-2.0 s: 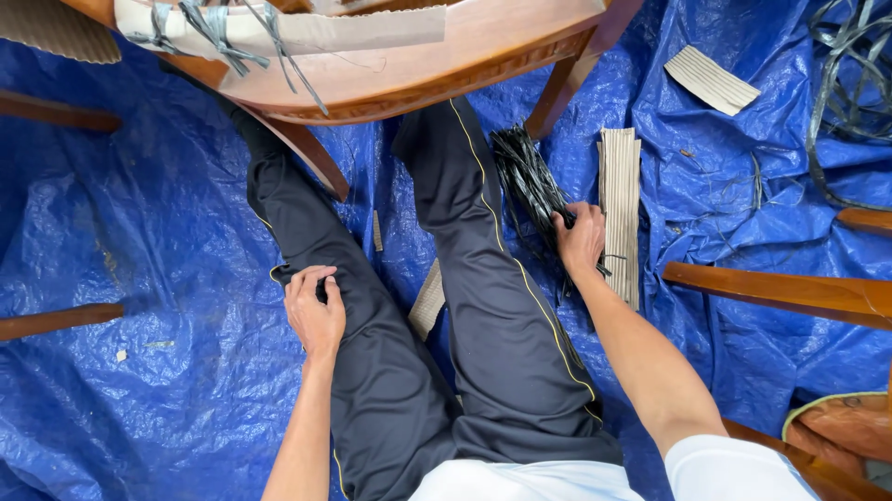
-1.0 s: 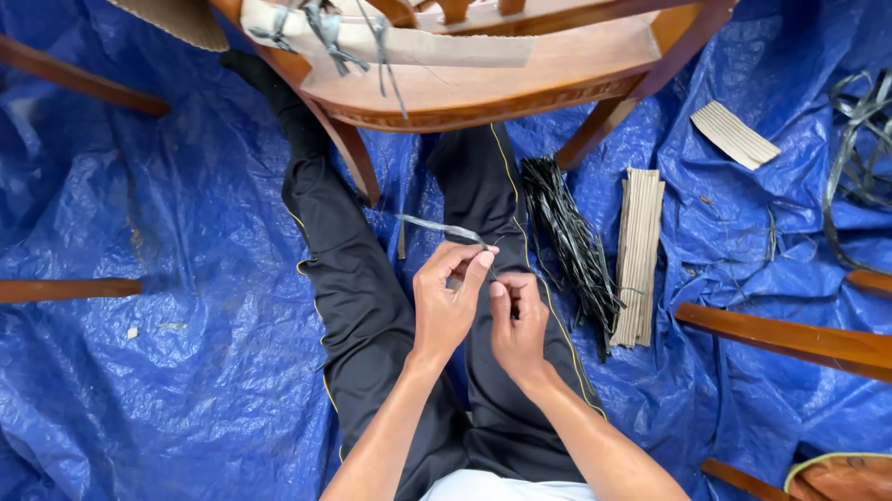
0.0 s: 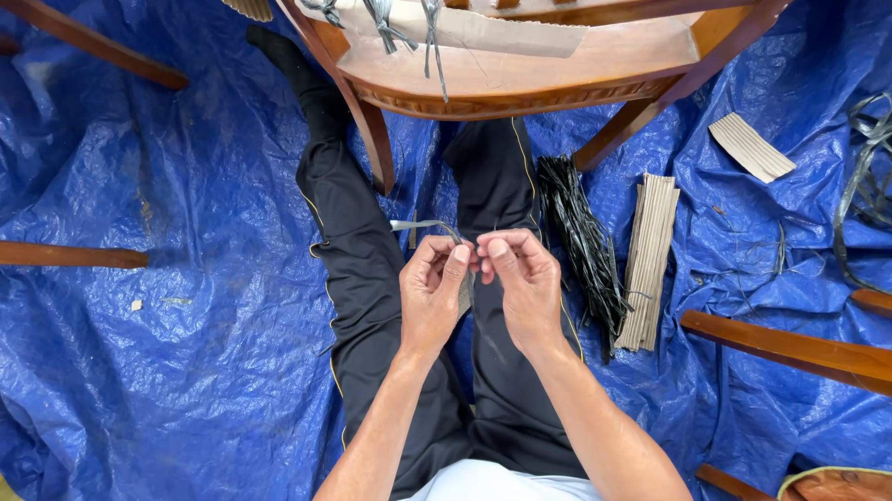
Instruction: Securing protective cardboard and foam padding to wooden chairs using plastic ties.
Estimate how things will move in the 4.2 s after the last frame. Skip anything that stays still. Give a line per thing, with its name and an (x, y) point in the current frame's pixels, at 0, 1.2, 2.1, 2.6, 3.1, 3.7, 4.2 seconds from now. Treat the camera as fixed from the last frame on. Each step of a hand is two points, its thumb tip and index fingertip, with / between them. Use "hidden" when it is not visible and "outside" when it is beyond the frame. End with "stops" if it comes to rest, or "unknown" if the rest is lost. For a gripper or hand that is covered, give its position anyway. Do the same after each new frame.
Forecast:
grey plastic tie strip: (460, 241) (494, 224) (503, 128) (496, 120) (500, 125) (502, 122) (521, 153)
long corrugated cardboard strip: (443, 28) (443, 28) (447, 9) (443, 7) (440, 7) (438, 3) (445, 2)
left hand: (462, 251)/(467, 253) (480, 257)/(469, 255) (499, 24)/outside outside (460, 17)/outside (457, 38)/outside (461, 26)/outside
right hand: (494, 244)/(484, 242) (508, 213)/(487, 211) outside/(521, 12) outside/(523, 19) outside/(520, 16) outside/(513, 20) (604, 66)/(545, 73)

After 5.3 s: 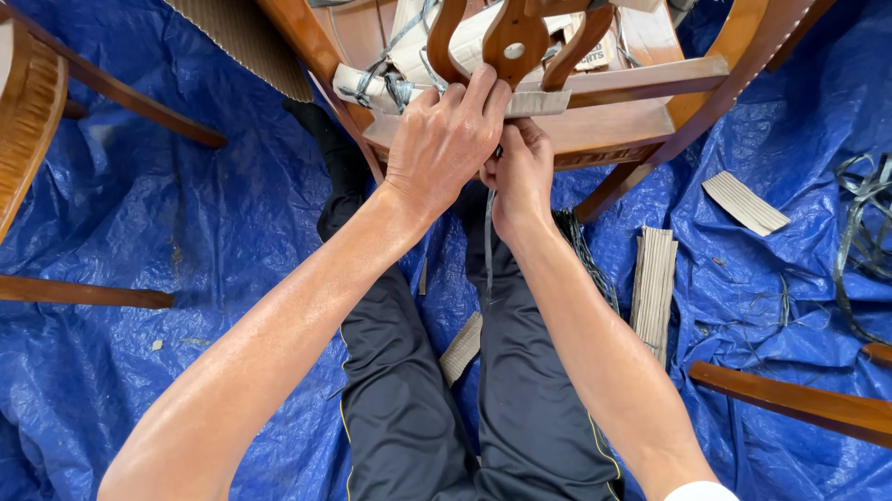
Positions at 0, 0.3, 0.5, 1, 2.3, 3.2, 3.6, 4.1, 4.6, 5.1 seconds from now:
grey plastic tie strip: (492, 195) (485, 201) (477, 196) (475, 190) (473, 110) (473, 106) (477, 107) (477, 108) (479, 111) (474, 117)
long corrugated cardboard strip: (452, 97) (452, 98) (456, 99) (458, 102) (427, 101) stops
left hand: (468, 114)/(485, 81) (470, 130)/(484, 90) (468, 132)/(473, 80) (469, 127)/(474, 90) (462, 166)/(456, 155) (476, 169)/(464, 158) (478, 171)/(482, 159) (477, 168)/(468, 169) (491, 131)/(472, 79) (472, 128)/(477, 115)
right hand: (501, 122)/(489, 125) (487, 110)/(482, 142) (489, 104)/(476, 110) (492, 105)/(480, 105) (481, 126)/(470, 150) (491, 80)/(497, 82) (490, 79)/(501, 81) (490, 80)/(502, 79) (480, 92)/(490, 92) (776, 58)/(729, 91)

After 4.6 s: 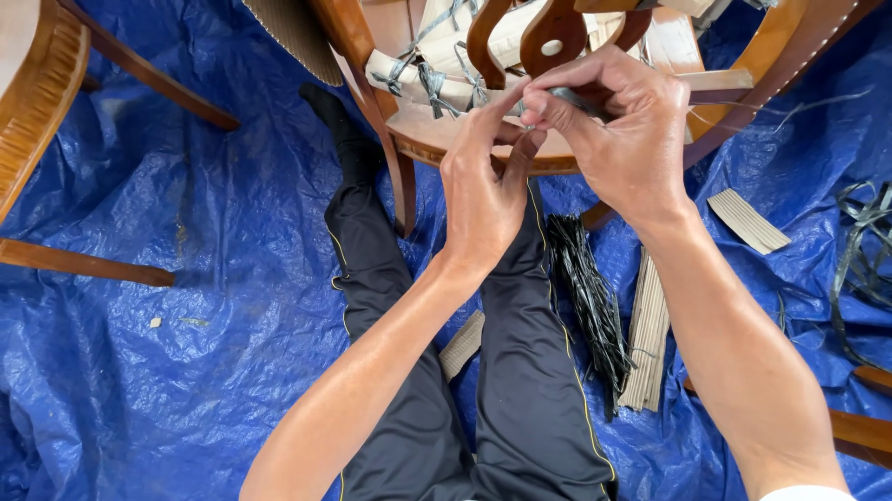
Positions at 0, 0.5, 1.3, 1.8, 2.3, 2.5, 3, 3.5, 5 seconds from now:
grey plastic tie strip: (530, 111) (522, 118) (504, 120) (514, 114) (512, 110) (525, 115) (526, 100) (532, 121) (517, 103)
left hand: (538, 132)/(526, 80) (519, 128)/(525, 115) (500, 154)/(511, 137) (493, 146)/(501, 130) (521, 147)/(520, 129) (528, 110)/(527, 100) (505, 140)/(516, 79) (510, 113)/(524, 99) (518, 170)/(521, 160)
right hand: (535, 94)/(543, 94) (839, 79)/(786, 108) (528, 141)/(502, 107) (533, 103)/(537, 98) (527, 113)/(528, 102) (522, 139)/(514, 117) (526, 118)/(532, 121) (543, 121)/(534, 111) (522, 112)/(535, 93)

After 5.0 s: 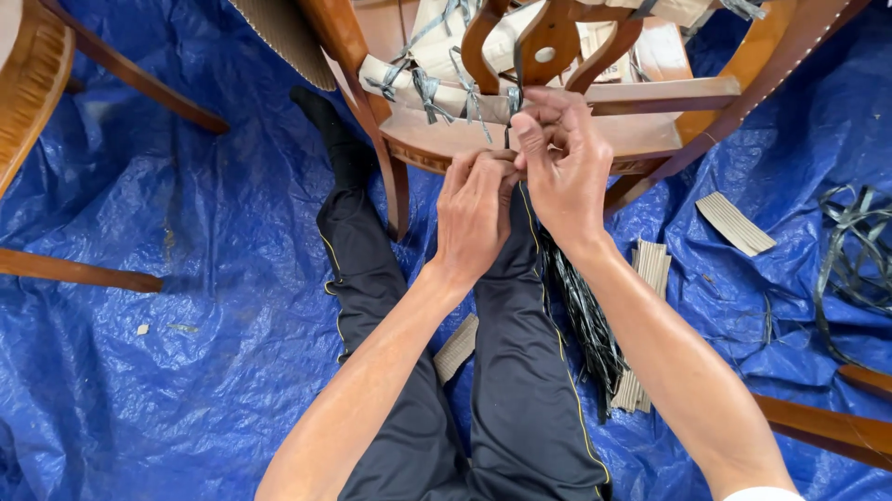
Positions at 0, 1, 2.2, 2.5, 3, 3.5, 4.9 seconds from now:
left hand: (514, 174)/(517, 164) (498, 166)/(508, 157) (515, 125)/(532, 82) (508, 117)/(508, 76) (496, 112)/(509, 96) (507, 114)/(501, 91) (403, 206)/(401, 187)
right hand: (517, 117)/(530, 99) (543, 96)/(558, 106) (532, 114)/(534, 114) (538, 121)/(531, 107) (519, 112)/(530, 107) (525, 111)/(534, 104) (516, 274)/(516, 277)

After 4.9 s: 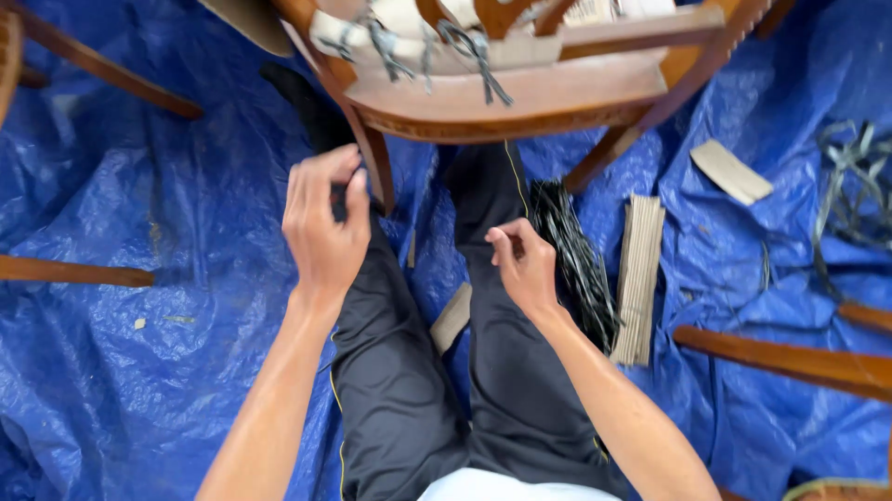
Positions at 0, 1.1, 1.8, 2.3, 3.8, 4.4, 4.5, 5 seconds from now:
grey plastic tie strip: hidden (596, 268) (623, 248) (390, 278) (499, 144) (475, 181) (476, 185) (489, 179)
long corrugated cardboard strip: (435, 56) (435, 56) (435, 56) (435, 56) (435, 56) (404, 44) stops
left hand: (358, 173)/(351, 152) (354, 304)/(339, 283) (419, 302)/(409, 283) (401, 285)/(426, 300) (455, 150)/(457, 103) (492, 73)/(481, 28) (489, 72)/(481, 25) (475, 70)/(479, 8)
right hand: (495, 232)/(496, 235) (596, 267)/(606, 262) (602, 273)/(603, 278) (454, 331)/(436, 335) (499, 95)/(481, 96) (497, 59)/(488, 58) (490, 63)/(484, 56) (485, 77)/(473, 55)

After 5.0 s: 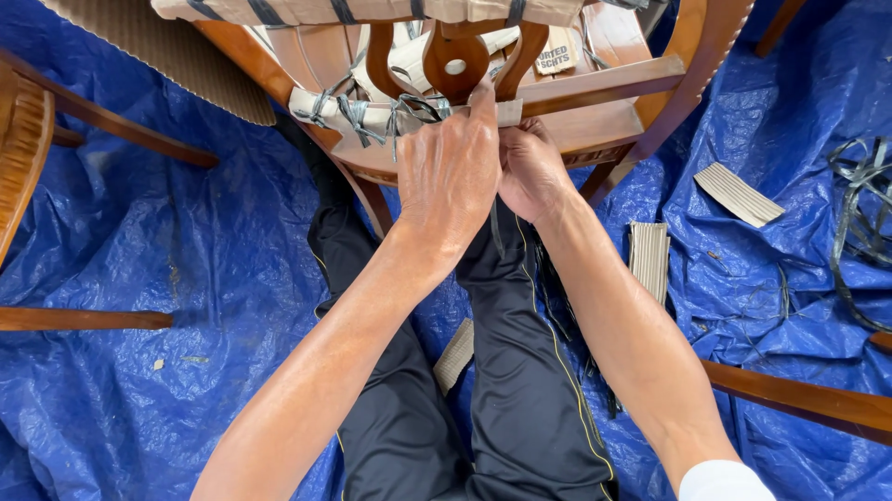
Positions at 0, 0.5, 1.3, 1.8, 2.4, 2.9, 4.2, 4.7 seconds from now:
grey plastic tie strip: (496, 225) (491, 219) (494, 225) (498, 222) (496, 155) (485, 127) (470, 102) (473, 97)
left hand: (474, 131)/(474, 76) (481, 130)/(477, 79) (494, 113)/(477, 68) (484, 120)/(476, 66) (485, 94)/(468, 103) (476, 184)/(474, 169) (477, 169)/(475, 151) (481, 168)/(480, 139)
right hand: (488, 131)/(475, 112) (489, 127)/(481, 122) (494, 134)/(489, 108) (491, 136)/(478, 115) (486, 130)/(497, 149) (511, 168)/(502, 179) (546, 121)/(534, 118) (484, 120)/(485, 80)

